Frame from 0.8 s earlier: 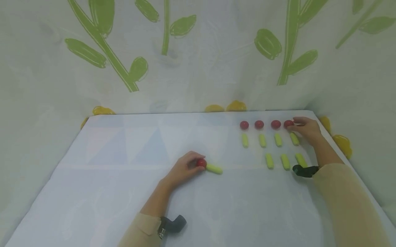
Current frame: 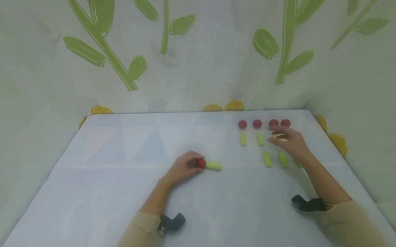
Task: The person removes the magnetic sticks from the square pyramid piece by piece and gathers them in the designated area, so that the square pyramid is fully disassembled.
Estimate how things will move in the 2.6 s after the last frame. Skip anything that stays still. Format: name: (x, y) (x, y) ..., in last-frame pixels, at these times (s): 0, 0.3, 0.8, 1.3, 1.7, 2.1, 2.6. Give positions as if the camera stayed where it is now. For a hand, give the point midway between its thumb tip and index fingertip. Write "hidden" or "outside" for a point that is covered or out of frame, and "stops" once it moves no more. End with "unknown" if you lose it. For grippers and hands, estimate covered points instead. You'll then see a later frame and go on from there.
red magnetic ball: (200, 164) (201, 165) (202, 166) (203, 167) (203, 167) (204, 166) (212, 155)
yellow-green magnetic stick: (213, 166) (215, 167) (215, 168) (216, 170) (216, 172) (230, 174) (237, 175)
left hand: (203, 166) (203, 168) (204, 169) (204, 170) (203, 170) (205, 169) (212, 156)
right hand: (268, 134) (241, 152) (210, 170) (211, 172) (213, 174) (222, 175) (234, 175)

